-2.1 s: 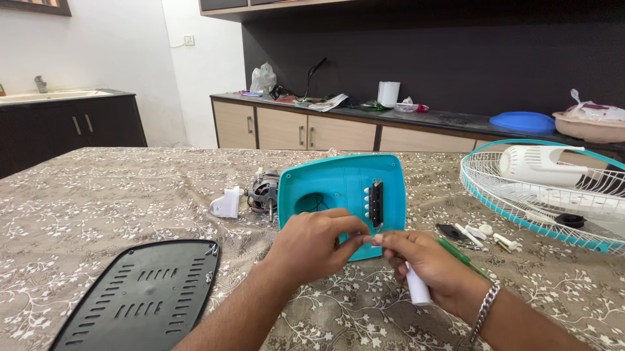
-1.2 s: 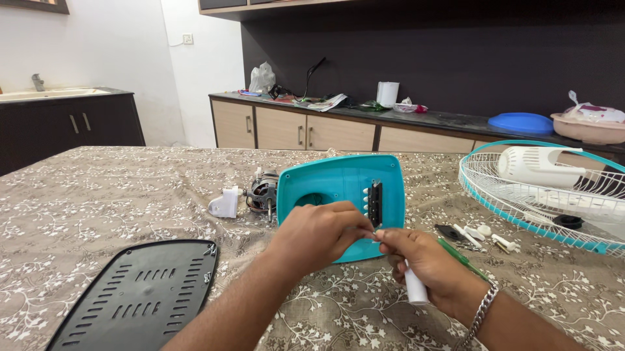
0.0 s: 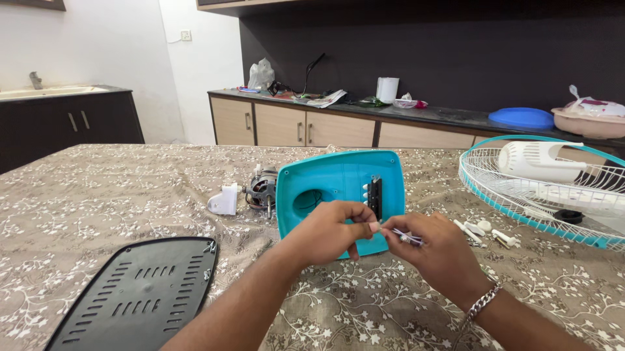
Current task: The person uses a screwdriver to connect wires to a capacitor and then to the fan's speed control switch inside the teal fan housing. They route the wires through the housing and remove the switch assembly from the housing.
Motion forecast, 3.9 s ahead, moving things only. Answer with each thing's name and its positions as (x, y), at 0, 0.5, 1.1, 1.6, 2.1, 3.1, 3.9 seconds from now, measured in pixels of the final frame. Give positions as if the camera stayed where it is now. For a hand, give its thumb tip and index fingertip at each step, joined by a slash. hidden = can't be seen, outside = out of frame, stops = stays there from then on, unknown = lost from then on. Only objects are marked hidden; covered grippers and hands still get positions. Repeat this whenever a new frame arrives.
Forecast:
white cylindrical capacitor with wires: (414, 241) (422, 279) (428, 282) (424, 278) (421, 288) (418, 283) (400, 272)
left hand: (381, 226)/(378, 229) (368, 232)/(368, 224) (365, 251)/(359, 237) (369, 231)/(368, 228) (371, 245)/(361, 242) (362, 226)/(360, 236) (379, 250)/(361, 231)
right hand: (383, 239)/(386, 229) (386, 225)/(384, 243) (382, 235)/(376, 243) (382, 227)/(377, 241) (381, 244)/(381, 247) (379, 235)/(370, 241) (400, 221)/(385, 217)

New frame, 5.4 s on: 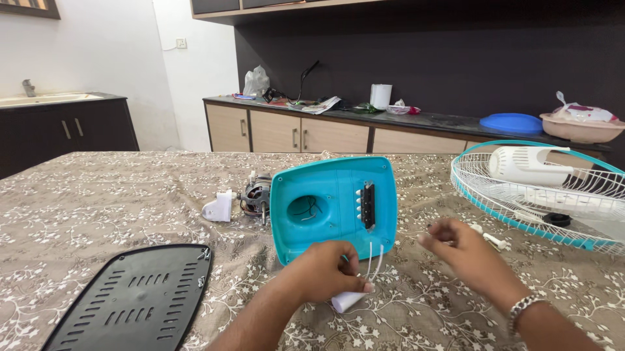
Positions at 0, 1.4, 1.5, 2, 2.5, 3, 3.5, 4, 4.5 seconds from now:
white cylindrical capacitor with wires: (348, 299) (352, 287) (356, 288) stops
green-handled screwdriver: hidden (418, 250) (417, 253) (397, 259) (388, 266) stops
left hand: (367, 290)/(348, 275) (368, 252)/(357, 240) (376, 248)/(372, 245) (366, 238)/(367, 226) (369, 238)/(373, 231) stops
right hand: (419, 240)/(428, 242) (426, 235)/(406, 237) (416, 243)/(410, 241) (392, 238)/(380, 251) (385, 246)/(371, 260) stops

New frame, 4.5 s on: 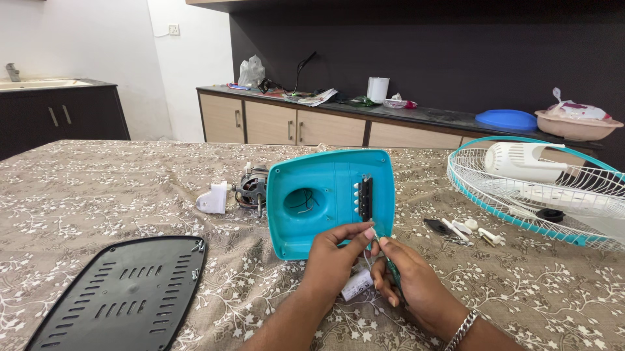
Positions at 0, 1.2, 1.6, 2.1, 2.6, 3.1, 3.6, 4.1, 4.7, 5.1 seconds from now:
white cylindrical capacitor with wires: (357, 285) (357, 284) (355, 281) (353, 274) (360, 275) (358, 276) (335, 284) (346, 284) (344, 291) (343, 288)
green-handled screwdriver: (390, 263) (388, 262) (417, 254) (403, 252) (410, 247) (401, 253) (403, 253) (398, 262) (386, 261) (384, 264)
left hand: (371, 234)/(372, 229) (370, 233)/(371, 228) (360, 227)/(356, 220) (352, 221)/(348, 221) (376, 238)/(376, 231) (374, 235)/(370, 232) (346, 225)/(345, 219) (356, 237)/(356, 230) (359, 238)/(362, 230) (360, 236)/(365, 228)
right hand: (387, 240)/(373, 256) (386, 241)/(373, 258) (423, 221)/(411, 238) (378, 243)/(383, 249) (384, 243)/(404, 251) (375, 252)/(392, 252) (376, 253)/(391, 253) (394, 233)/(374, 241) (380, 244)/(363, 249) (380, 246)/(364, 257)

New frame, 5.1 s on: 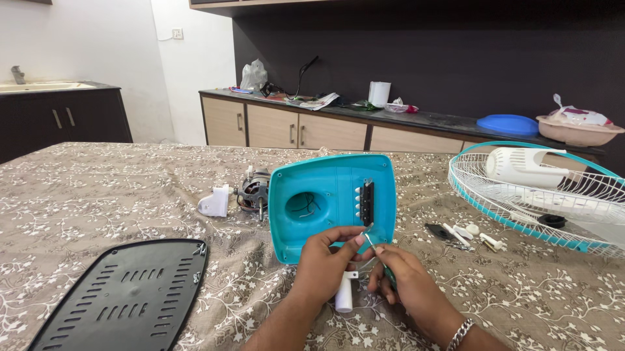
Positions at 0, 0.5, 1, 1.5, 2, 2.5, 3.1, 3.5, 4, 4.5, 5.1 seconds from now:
white cylindrical capacitor with wires: (344, 292) (344, 292) (343, 292) (343, 292) (343, 292) (343, 292) (343, 293) (343, 292) (343, 293) (370, 285) (370, 289)
green-handled screwdriver: (386, 268) (385, 268) (385, 270) (384, 271) (385, 270) (384, 270) (385, 269) (386, 269) (392, 264) (402, 258) (401, 264)
left hand: (362, 240)/(366, 232) (364, 242)/(368, 235) (366, 243)/(367, 237) (362, 241)/(361, 231) (365, 244)/(366, 236) (363, 243)/(363, 234) (364, 244)/(366, 238) (366, 246)/(369, 239) (363, 243)/(363, 234) (394, 235)/(381, 232) (361, 240)/(369, 253)
right hand: (382, 251)/(366, 261) (381, 251)/(369, 265) (379, 253)/(369, 267) (379, 255)/(369, 267) (380, 253)/(368, 267) (380, 252)/(369, 267) (382, 252)/(371, 267) (381, 251)/(370, 265) (390, 245)/(378, 260) (373, 259)/(377, 250) (374, 254)/(393, 257)

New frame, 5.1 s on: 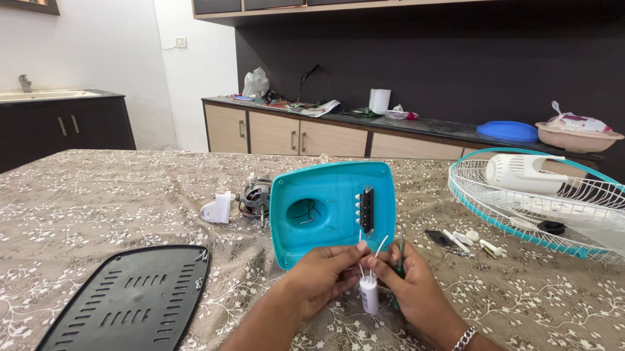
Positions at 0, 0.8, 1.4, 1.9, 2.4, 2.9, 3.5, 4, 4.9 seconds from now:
white cylindrical capacitor with wires: (369, 294) (354, 299) (357, 301) (358, 303) (358, 307) (355, 306) (353, 306) (354, 308) (345, 294)
green-handled screwdriver: (399, 269) (393, 269) (385, 275) (384, 275) (390, 272) (385, 276) (386, 276) (389, 273) (395, 269)
left hand: (360, 246)/(368, 259) (360, 248)/(360, 249) (357, 248)/(361, 238) (361, 250)/(367, 243) (370, 256)/(372, 248) (364, 252)/(367, 245) (362, 251)/(367, 243) (367, 255)/(372, 246) (347, 237)/(344, 228)
right hand: (373, 260)/(391, 262) (385, 252)/(370, 255) (384, 259)/(365, 268) (382, 258)/(364, 269) (388, 254)/(376, 267) (384, 260)/(369, 272) (385, 260)/(372, 272) (386, 254)/(371, 266) (367, 268)/(367, 264)

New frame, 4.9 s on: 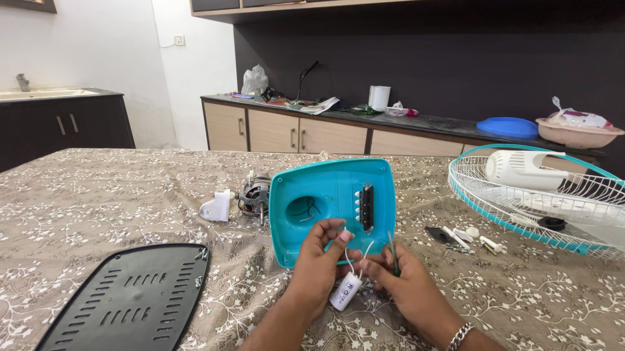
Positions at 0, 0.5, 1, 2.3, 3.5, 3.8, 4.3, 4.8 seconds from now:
white cylindrical capacitor with wires: (346, 291) (359, 293) (356, 295) (352, 293) (351, 290) (351, 295) (358, 296) (359, 299)
green-handled screwdriver: (395, 266) (406, 263) (401, 266) (386, 274) (394, 267) (392, 268) (405, 262) (431, 255)
left hand: (347, 234)/(344, 225) (365, 248)/(365, 238) (370, 251)/(371, 246) (368, 251)/(373, 241) (353, 239)/(355, 240) (353, 240)/(360, 240) (353, 241)/(361, 236) (388, 275)/(376, 259)
right hand: (367, 265)/(368, 261) (376, 255)/(400, 263) (373, 265)/(397, 273) (381, 255)/(369, 274) (381, 250)/(376, 267) (363, 268)/(371, 268) (383, 259)/(397, 266) (414, 245)/(418, 252)

